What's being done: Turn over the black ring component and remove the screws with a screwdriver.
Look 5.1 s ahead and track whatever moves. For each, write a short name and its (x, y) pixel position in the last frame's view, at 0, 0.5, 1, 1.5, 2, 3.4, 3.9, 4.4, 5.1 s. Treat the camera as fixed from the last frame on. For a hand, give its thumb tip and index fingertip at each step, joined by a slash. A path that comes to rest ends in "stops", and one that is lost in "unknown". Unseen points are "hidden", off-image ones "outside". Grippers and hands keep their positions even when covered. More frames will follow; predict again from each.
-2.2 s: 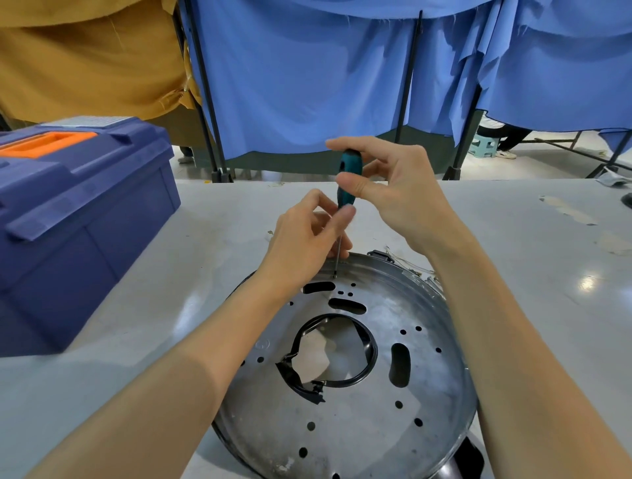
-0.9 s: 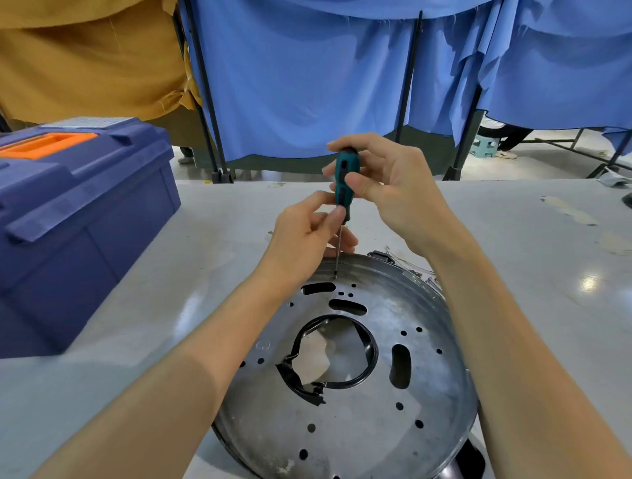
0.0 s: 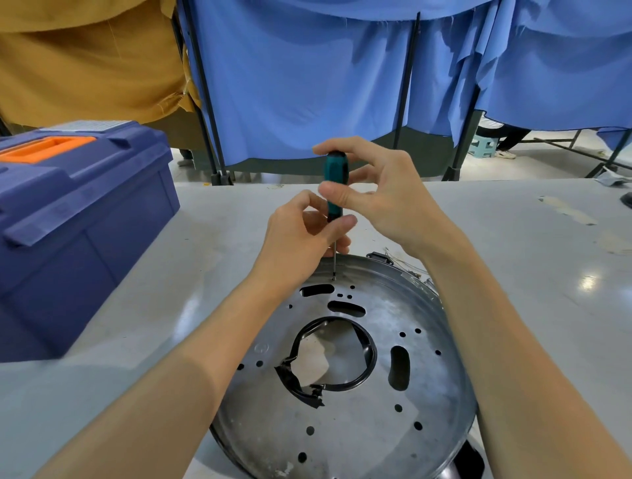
left hand: (348, 216)/(335, 216) (348, 220)/(326, 224) (343, 214)/(333, 219) (334, 209)/(346, 211) (342, 217)/(340, 216) (335, 216)/(346, 212) (337, 215)/(344, 213) (348, 221)/(345, 215) (344, 219)/(353, 208)
right hand: (322, 184)/(314, 153) (326, 185)/(321, 144) (339, 187)/(330, 152) (339, 182)/(326, 152) (321, 185)/(316, 147) (343, 185)/(323, 153) (334, 183)/(319, 153) (323, 183)/(314, 154) (341, 187)/(327, 153)

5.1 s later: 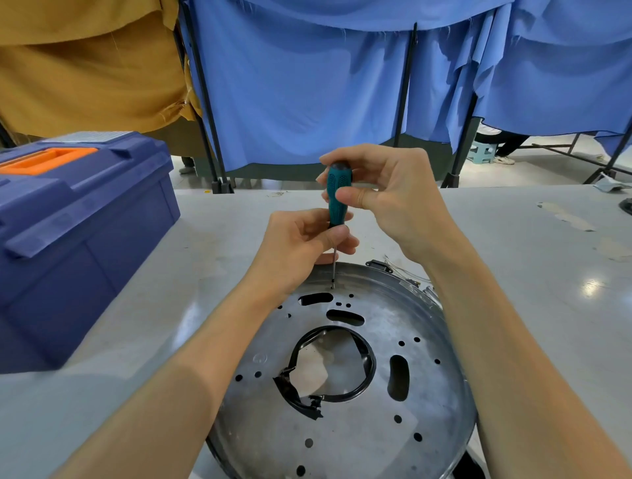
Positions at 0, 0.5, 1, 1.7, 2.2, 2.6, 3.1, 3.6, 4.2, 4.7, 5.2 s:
teal-handled screwdriver: (337, 213) (338, 209) (344, 205) (379, 174) (361, 252) (361, 253) (360, 252) (362, 252) (363, 253) (364, 252) (380, 220)
long metal screw: (332, 286) (332, 286) (332, 286) hidden hidden hidden hidden hidden hidden (336, 273) (348, 238)
left hand: (342, 229)/(351, 218) (338, 220)/(343, 215) (334, 220)/(342, 218) (329, 279)/(336, 277) (332, 283)/(340, 269) (325, 273)/(338, 272) (317, 272)/(326, 261) (314, 275)/(331, 254) (313, 266)/(331, 251) (330, 252)/(329, 249) (341, 224)/(334, 236)
right hand: (339, 197)/(325, 164) (335, 197)/(324, 161) (339, 188)/(331, 155) (362, 182)/(353, 160) (359, 273)/(347, 262) (358, 273)/(347, 261) (357, 270)/(344, 260) (360, 271)/(346, 258) (361, 272)/(347, 257) (357, 275)/(346, 261) (346, 248)/(358, 248)

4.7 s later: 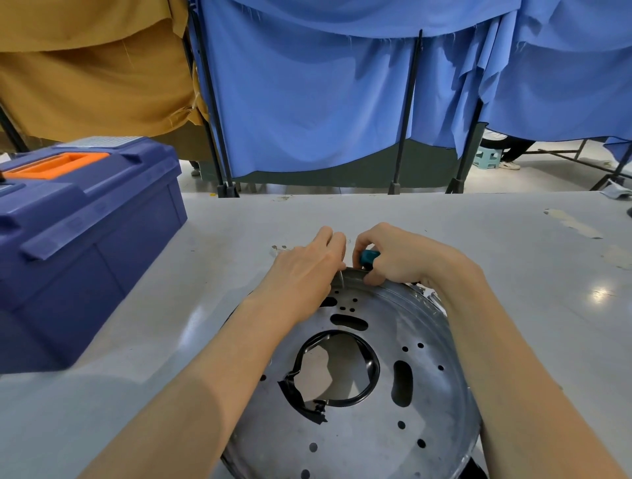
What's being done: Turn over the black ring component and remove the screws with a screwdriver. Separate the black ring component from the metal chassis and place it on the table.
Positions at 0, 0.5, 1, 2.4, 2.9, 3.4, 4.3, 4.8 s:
teal-handled screwdriver: (369, 258) (386, 226) (460, 272) (471, 264) (408, 236) (430, 257) (415, 294) (427, 278)
round perforated metal chassis plate: (345, 385) (343, 383) (343, 382) (345, 300) (303, 231) (212, 250) (209, 264) (209, 264)
black plastic ring: hidden (345, 394) (345, 394) (345, 394) (345, 394) (345, 394) (347, 392) (348, 373)
long metal screw: (342, 278) (354, 243) hidden hidden hidden hidden hidden hidden
left hand: (336, 257)/(334, 254) (347, 229)/(340, 241) (338, 274)/(327, 271) (290, 207)/(260, 193) (379, 259)/(362, 241) (253, 268)/(241, 270) (291, 275)/(288, 282) (299, 281)/(302, 258)
right hand: (362, 280)/(351, 266) (351, 253)/(363, 254) (462, 296)/(468, 286) (422, 263)/(435, 266) (384, 227)/(387, 232) (366, 224)/(383, 242) (376, 308)/(382, 297) (378, 287)/(393, 286)

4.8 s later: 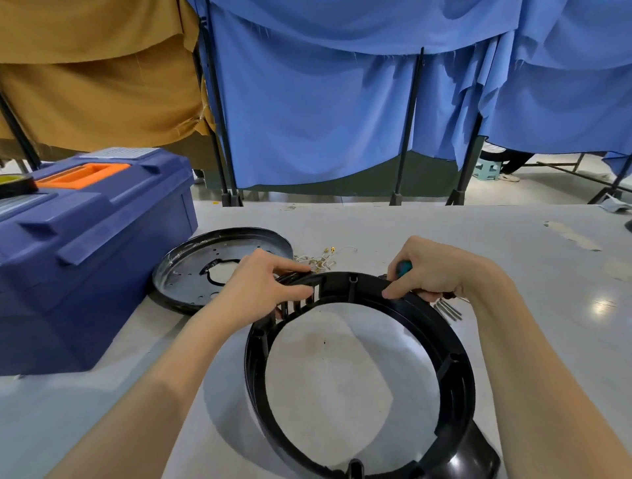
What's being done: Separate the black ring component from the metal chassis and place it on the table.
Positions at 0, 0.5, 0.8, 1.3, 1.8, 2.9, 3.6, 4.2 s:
teal-handled screwdriver: (434, 286) (457, 285) (476, 284) (481, 281) (482, 295) (490, 293) (503, 285) (499, 289)
black plastic ring: (359, 377) (365, 346) (369, 304) (367, 286) (362, 294) (372, 283) (382, 263) (376, 267)
left hand: (312, 288)/(315, 266) (272, 253)/(286, 266) (267, 289)/(275, 308) (290, 341)/(284, 340) (266, 403)/(274, 381) outside (445, 390)/(435, 384) (436, 370)/(433, 363)
right hand: (387, 295)/(402, 294) (405, 285)/(417, 288) (431, 278)/(445, 282) (438, 269)/(455, 272) (437, 279)/(452, 284) (449, 277)/(458, 279) (457, 267)/(467, 270) (452, 268)/(460, 272)

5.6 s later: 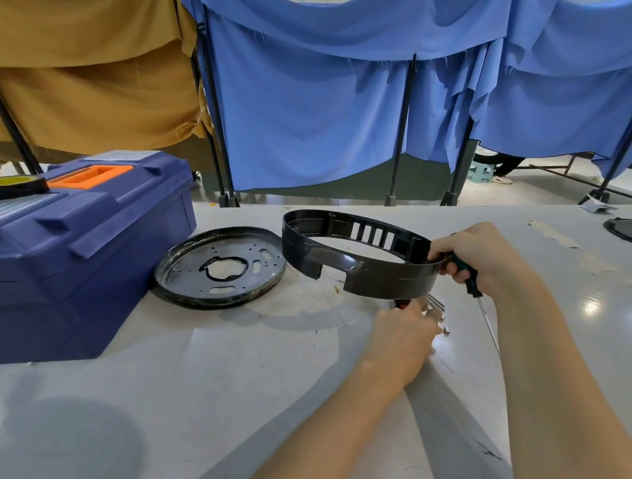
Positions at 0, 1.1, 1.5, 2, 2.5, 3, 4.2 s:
teal-handled screwdriver: (470, 281) (440, 278) (421, 258) (373, 271) (419, 256) (418, 216) (357, 218)
black plastic ring: (361, 254) (345, 233) (353, 211) (305, 216) (283, 226) (283, 223) (279, 231)
left hand: (427, 332)/(434, 305) (363, 281)/(333, 282) (368, 305)/(346, 268) (304, 179)/(322, 181) (252, 191)/(282, 194) (243, 180)/(277, 209) (243, 193)/(267, 222)
right hand: (432, 259)/(436, 261) (426, 211)/(396, 231) (395, 213)/(400, 212) (315, 246)/(317, 234) (386, 193)/(379, 212) (445, 170)/(422, 175) (387, 170)/(361, 205)

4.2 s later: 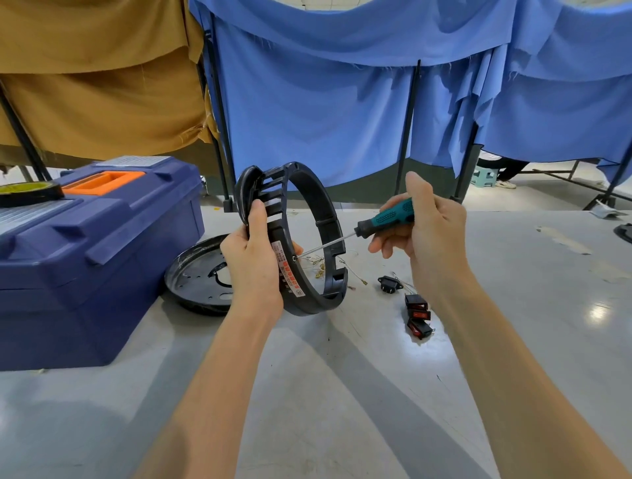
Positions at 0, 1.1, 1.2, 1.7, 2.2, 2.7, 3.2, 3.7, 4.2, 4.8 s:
teal-handled screwdriver: (373, 225) (380, 326) (379, 326) (378, 314) (370, 322) (387, 355) (386, 329) (386, 306) (385, 285) (572, 336)
black plastic ring: (294, 238) (336, 243) (338, 243) (326, 246) (328, 247) (336, 250) (334, 248) (327, 244) (333, 237) (332, 238)
small metal screw: hidden hidden hidden hidden hidden hidden (317, 290) (319, 299) (351, 288) hidden
left hand: (259, 201)/(282, 229) (341, 221)/(316, 262) (344, 220)/(314, 258) (324, 216)/(308, 260) (328, 218)/(302, 263) (337, 222)/(309, 263) (333, 214)/(311, 258) (306, 204)/(293, 255) (311, 199)/(301, 251) (320, 199)/(307, 243)
right hand: (404, 177)/(378, 212) (362, 344)/(397, 359) (361, 346)/(394, 358) (364, 316)/(393, 329) (327, 316)/(324, 316) (317, 292)/(316, 316) (315, 288)/(328, 313) (321, 296)/(336, 319) (357, 282)/(365, 294) (437, 329)/(472, 340)

